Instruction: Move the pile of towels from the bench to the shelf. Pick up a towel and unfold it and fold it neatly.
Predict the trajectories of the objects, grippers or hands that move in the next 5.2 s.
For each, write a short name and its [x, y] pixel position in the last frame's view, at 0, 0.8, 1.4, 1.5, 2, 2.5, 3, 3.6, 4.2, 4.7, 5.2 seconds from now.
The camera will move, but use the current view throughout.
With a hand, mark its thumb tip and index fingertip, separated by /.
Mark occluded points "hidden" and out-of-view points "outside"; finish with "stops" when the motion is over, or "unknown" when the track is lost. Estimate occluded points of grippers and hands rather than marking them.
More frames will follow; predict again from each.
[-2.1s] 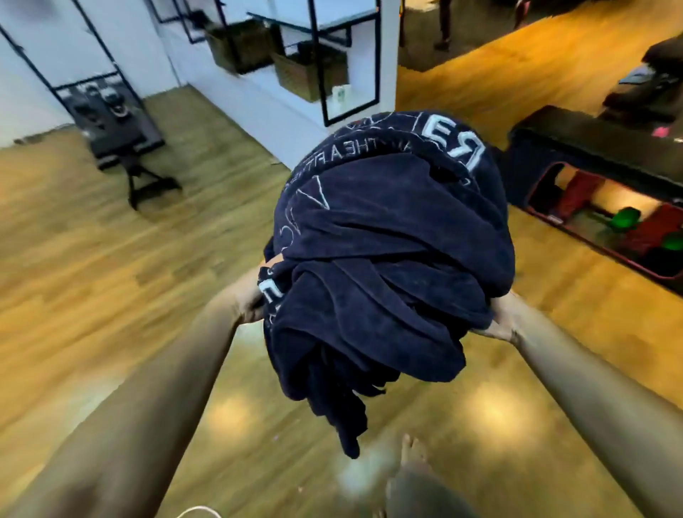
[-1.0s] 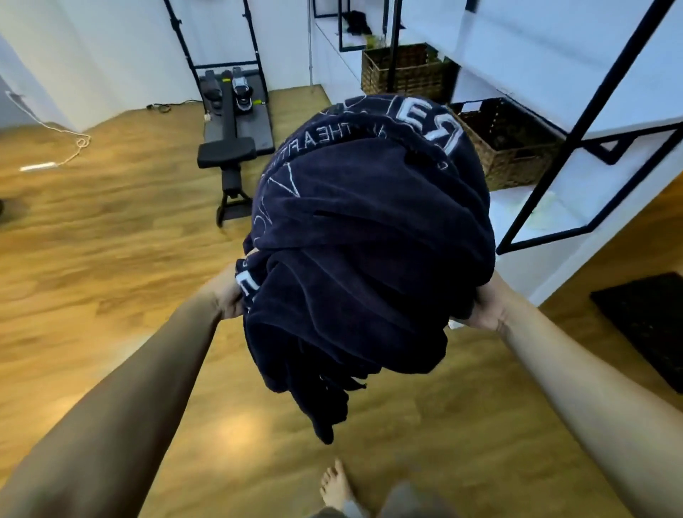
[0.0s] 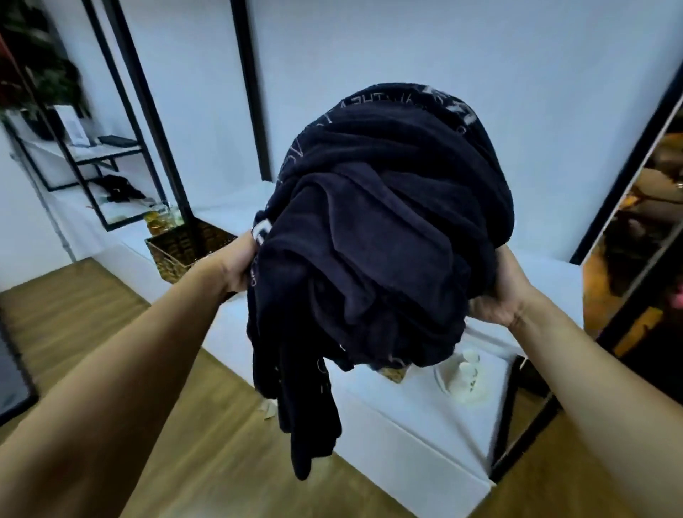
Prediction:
pile of dark navy towels: [376, 240] [451, 245] [460, 244] [457, 244] [444, 240] [444, 220] [453, 214] [453, 233] [434, 236] [407, 209] [416, 223]
dark navy towel with white logo: hidden hidden hidden hidden hidden hidden hidden hidden hidden [430, 212] [384, 227]
left hand: [293, 221]/[307, 228] [396, 217]/[394, 227] [395, 210]/[399, 223] [393, 206]/[395, 214] [440, 142]/[442, 137] [431, 89]/[423, 86] [406, 92]/[405, 83] [440, 160]/[452, 127] [422, 134]/[423, 138] [397, 136]/[415, 120] [395, 124]/[401, 133]
right hand: [470, 215]/[432, 232] [527, 202]/[504, 228] [542, 202]/[521, 224] [544, 197]/[533, 219] [506, 152]/[511, 157] [475, 113]/[497, 95] [518, 103]/[527, 94] [513, 89]/[513, 86] [446, 175]/[471, 155] [504, 66]/[491, 75] [422, 136]/[437, 138]

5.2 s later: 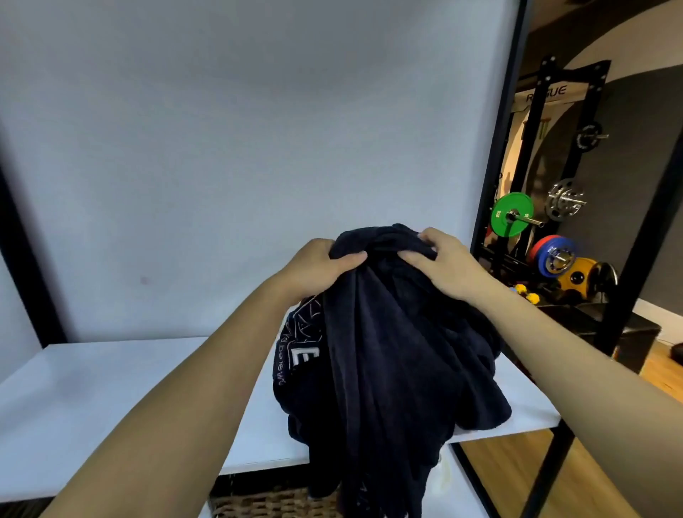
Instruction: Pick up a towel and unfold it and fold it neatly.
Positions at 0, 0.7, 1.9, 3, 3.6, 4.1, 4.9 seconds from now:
pile of dark navy towels: [384, 347] [389, 317] stops
dark navy towel with white logo: [400, 379] [414, 465] outside outside [490, 490] [473, 465] [526, 487]
left hand: [366, 255]/[364, 262] [378, 406]/[368, 404] outside [403, 461]/[386, 466] [462, 365]/[466, 362] [452, 354]/[451, 341] [457, 357]/[460, 346]
right hand: [398, 263]/[409, 262] [473, 429]/[482, 408] [485, 463]/[488, 476] [592, 391]/[585, 396] [512, 379]/[524, 362] [471, 382]/[474, 381] [534, 387]/[549, 391]

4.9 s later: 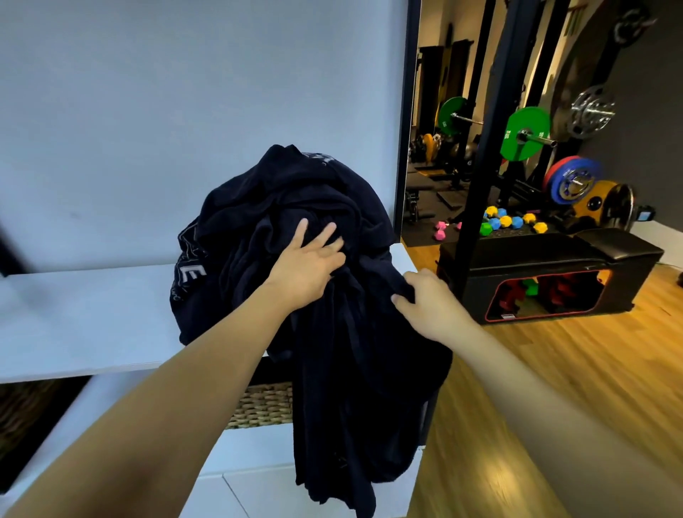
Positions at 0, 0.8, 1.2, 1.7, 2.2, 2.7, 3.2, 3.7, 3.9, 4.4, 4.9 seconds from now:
dark navy towel with white logo: [363, 379] [356, 373] [366, 377] [381, 380] [359, 467] outside outside outside outside outside outside
left hand: [330, 272]/[337, 262] [328, 276]/[333, 271] [340, 280]/[346, 275] [322, 306]/[340, 314] [238, 354]/[234, 362] outside outside outside outside outside outside
right hand: [393, 296]/[404, 299] [390, 292]/[382, 286] [412, 277]/[416, 283] [438, 316]/[435, 310] [416, 341]/[419, 326] [57, 507]/[36, 515] outside outside outside outside outside

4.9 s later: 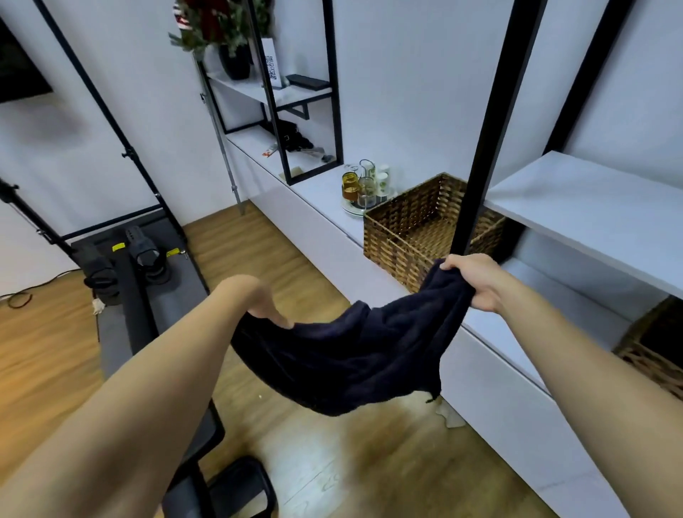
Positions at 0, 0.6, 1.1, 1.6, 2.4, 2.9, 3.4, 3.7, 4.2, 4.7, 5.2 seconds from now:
dark navy towel with white logo: [357, 358] [351, 360] [342, 396] [290, 399] [262, 389] [276, 406] [309, 412] [334, 429] [353, 423] [342, 397] [328, 393]
left hand: [294, 324]/[256, 309] [252, 301]/[252, 323] [223, 341]/[220, 345] [192, 325]/[175, 342] [152, 306]/[156, 321] [159, 321]/[153, 336] [185, 354]/[173, 367] [197, 359]/[202, 364] [202, 364]/[202, 368] [159, 378]/[164, 383] [145, 356]/[152, 364]
right hand: [441, 277]/[440, 276] [465, 271]/[455, 288] [453, 294]/[451, 298] [419, 322]/[412, 323] [396, 291]/[392, 308] [405, 318]/[398, 322] [422, 327]/[420, 324] [451, 327]/[462, 342] [484, 329]/[477, 326] [501, 329]/[496, 333] [487, 308]/[493, 322]

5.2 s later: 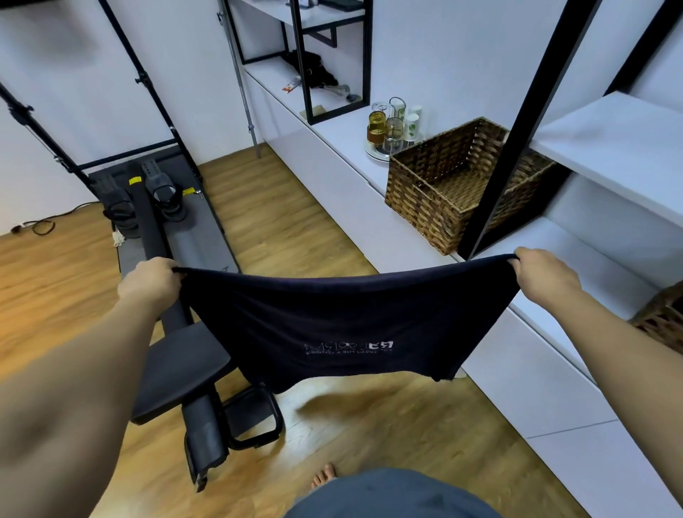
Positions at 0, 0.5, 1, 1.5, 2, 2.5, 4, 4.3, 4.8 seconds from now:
dark navy towel with white logo: [347, 324] [340, 300] [353, 291] [381, 304] [388, 293] [379, 284] [412, 341] [423, 327] [415, 274]
left hand: [169, 273]/[176, 281] [212, 193]/[198, 202] [348, 197]/[338, 200] [341, 196]/[332, 195] [374, 221]/[376, 223] [227, 204]/[227, 209] [412, 275]/[417, 289] [432, 244]/[432, 257] [413, 154]/[417, 167]
right hand: [518, 255]/[523, 270] [476, 217]/[471, 220] [353, 217]/[358, 210] [373, 226]/[386, 235] [380, 233]/[386, 241] [546, 257]/[553, 265] [419, 287]/[419, 291] [429, 258]/[412, 248] [448, 247]/[445, 228]

